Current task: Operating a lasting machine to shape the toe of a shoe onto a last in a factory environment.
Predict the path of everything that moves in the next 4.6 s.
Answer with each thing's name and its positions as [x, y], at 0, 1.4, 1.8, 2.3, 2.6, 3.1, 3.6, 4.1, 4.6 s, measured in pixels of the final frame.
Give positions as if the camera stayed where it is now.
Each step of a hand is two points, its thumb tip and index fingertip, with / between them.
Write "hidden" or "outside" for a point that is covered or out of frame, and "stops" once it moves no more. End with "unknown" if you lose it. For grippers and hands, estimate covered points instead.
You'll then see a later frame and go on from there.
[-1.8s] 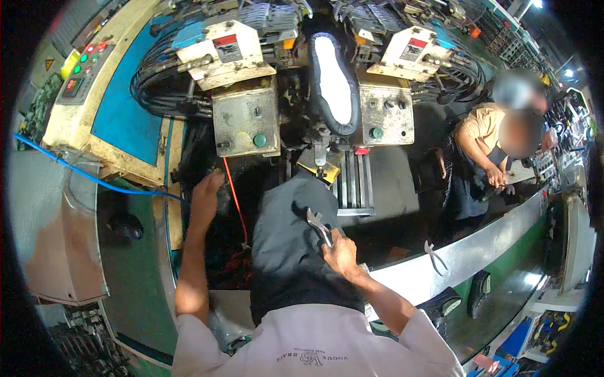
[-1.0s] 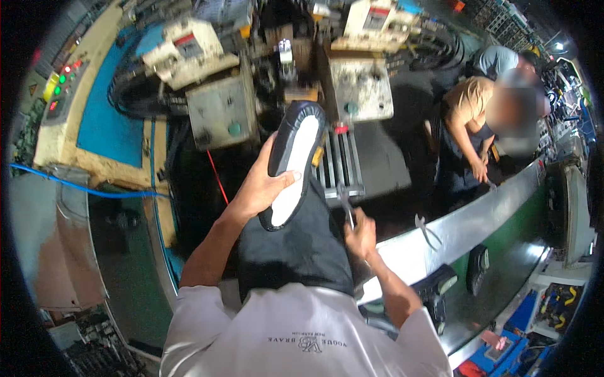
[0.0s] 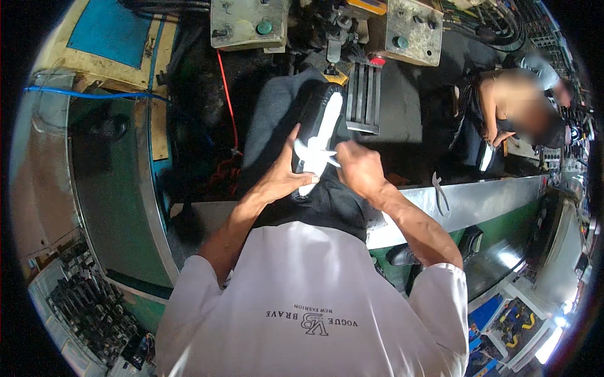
metal lasting pliers: [319, 156] [395, 217] [399, 213] [404, 208] stops
black shoe on last with white insole: [406, 254] [406, 254] [406, 254] [425, 246] [424, 247] [381, 146] [337, 149] [330, 148] [335, 152]
left hand: [314, 177]/[298, 129] [320, 114]/[333, 99] [345, 139]/[355, 134] [344, 137]/[353, 133] [373, 161]/[384, 147] [395, 122]/[388, 101] [325, 120]/[332, 101] [334, 96]/[336, 78] [338, 101]/[345, 88]
right hand: [342, 166]/[343, 155] [388, 214]/[400, 210] [387, 293]/[385, 297] [416, 241]/[417, 256] [435, 253]/[425, 241] [381, 165]/[392, 141] [359, 123]/[365, 115] [339, 123]/[361, 94] [335, 126]/[350, 101]

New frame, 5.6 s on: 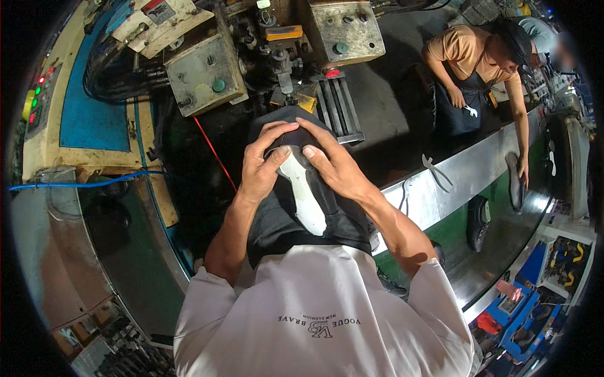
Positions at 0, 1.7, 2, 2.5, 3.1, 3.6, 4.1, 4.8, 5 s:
black shoe on last with white insole: [303, 186] [312, 179] [313, 180] [315, 178] [310, 163] [309, 162] [303, 52] outside outside
left hand: [289, 148]/[295, 128] [276, 146]/[287, 124] [287, 142]/[291, 125] [299, 143]/[297, 123] [297, 136]/[285, 125] [286, 126]/[287, 118] [269, 114]/[264, 107] [273, 128]/[266, 120] [266, 129]/[261, 121]
right hand: [303, 153]/[300, 122] [304, 163]/[305, 120] [303, 156]/[309, 120] [322, 142]/[318, 122] [313, 219]/[308, 182] [322, 218]/[308, 194] [324, 135]/[309, 93] [276, 33]/[267, 4] [266, 43]/[261, 8]

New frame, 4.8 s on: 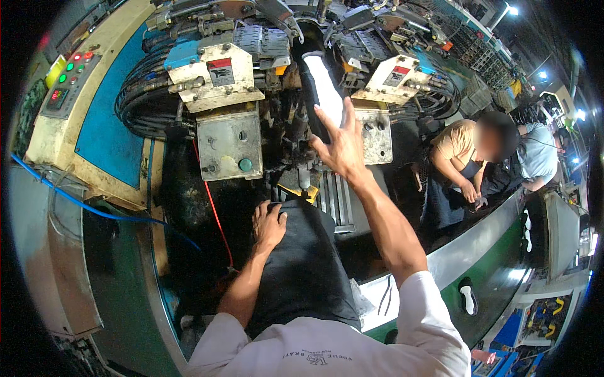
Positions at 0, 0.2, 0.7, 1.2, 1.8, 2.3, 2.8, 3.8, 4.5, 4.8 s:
black shoe on last with white insole: [322, 92] [320, 95] [310, 67] [309, 46] [311, 54] stops
black shoe on last with white insole: hidden hidden hidden hidden hidden outside outside [234, 268] [314, 271] [313, 272]
left hand: [284, 215]/[279, 206] [278, 215]/[274, 206] [272, 217]/[268, 208] [273, 219]/[270, 209] [246, 325]/[239, 318] outside outside [207, 260]/[185, 238] [303, 235]/[307, 222] [303, 234]/[304, 221]
right hand: [318, 139]/[318, 109] [307, 145]/[311, 110] [289, 106]/[298, 73] [285, 81]/[296, 50] [293, 219]/[293, 201] [294, 215]/[294, 195] [298, 216]/[297, 199] [249, 296]/[240, 242] [307, 248]/[317, 222] [307, 246]/[315, 222]

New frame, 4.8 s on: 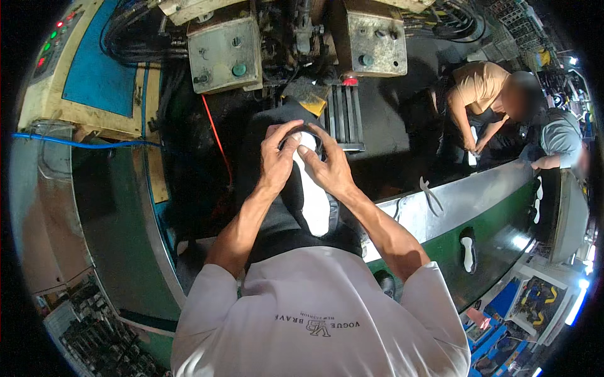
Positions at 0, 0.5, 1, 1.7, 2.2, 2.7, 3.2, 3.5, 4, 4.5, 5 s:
black shoe on last with white insole: outside outside outside outside outside outside outside [303, 1] [218, 90] [251, 110] [257, 72]
black shoe on last with white insole: [310, 183] [323, 180] [319, 182] [316, 183] [317, 166] [310, 166] [348, 138] [376, 37] outside outside outside
left hand: [299, 137]/[301, 122] [302, 143]/[308, 121] [311, 143]/[308, 121] [312, 147]/[307, 126] [299, 129]/[296, 117] [300, 134]/[307, 122] [273, 34]/[271, 34] outside [202, 128]/[210, 94] [240, 155]/[235, 112] [266, 135]/[236, 90]
right hand: [302, 150]/[313, 124] [316, 155]/[328, 120] [310, 161]/[322, 126] [320, 156]/[324, 137] [320, 220]/[309, 193] [325, 219]/[310, 196] [346, 199]/[344, 168] [364, 109]/[364, 68] [308, 31]/outside [292, 33]/outside outside

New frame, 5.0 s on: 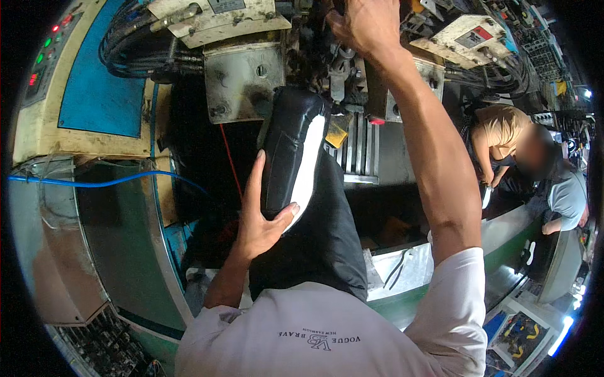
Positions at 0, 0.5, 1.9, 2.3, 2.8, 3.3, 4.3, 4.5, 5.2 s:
metal lasting pliers: [395, 270] [395, 270] [345, 202] [329, 206] [328, 205] [340, 203] [333, 202] [360, 205] [332, 198]
black shoe on last with white insole: [293, 156] [261, 173] [311, 224] stops
black shoe on last with white insole: [369, 73] [363, 120] stops
left hand: [293, 207]/[262, 154] [275, 218]/[237, 182] [316, 209]/[293, 178] [318, 214]/[294, 180] [318, 215]/[295, 181] [320, 207]/[301, 179] [321, 222]/[298, 187] [310, 244]/[291, 217] [320, 241]/[293, 205]
right hand: [331, 14]/outside [292, 82]/[306, 30] [350, 217]/[360, 221] [338, 220]/[349, 218] [340, 216]/[347, 210] [352, 212]/[359, 206] [338, 215]/[349, 210] [351, 216]/[353, 203] [351, 204]/[355, 196]

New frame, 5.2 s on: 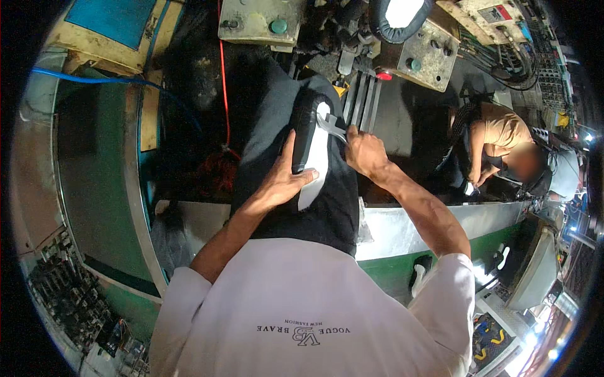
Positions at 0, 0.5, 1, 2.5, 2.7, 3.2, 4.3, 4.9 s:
metal lasting pliers: [334, 130] [331, 162] [374, 155] [347, 158] [357, 150] [372, 176] [346, 180] [345, 172]
black shoe on last with white insole: [312, 151] [314, 150] [316, 143] [323, 162] [321, 158] [316, 164] [308, 155] [302, 152]
left hand: [314, 174]/[289, 132] [314, 185]/[290, 136] [312, 191]/[299, 142] [305, 204]/[318, 156] [302, 197]/[312, 146] [280, 203]/[303, 156] [324, 158]/[335, 124] [320, 159]/[330, 122]
right hand: [353, 141]/[357, 133] [348, 174]/[353, 162] [368, 164]/[374, 154] [349, 174]/[355, 168] [362, 167]/[370, 162] [364, 186]/[366, 184] [350, 198]/[348, 196] [344, 187]/[345, 195]

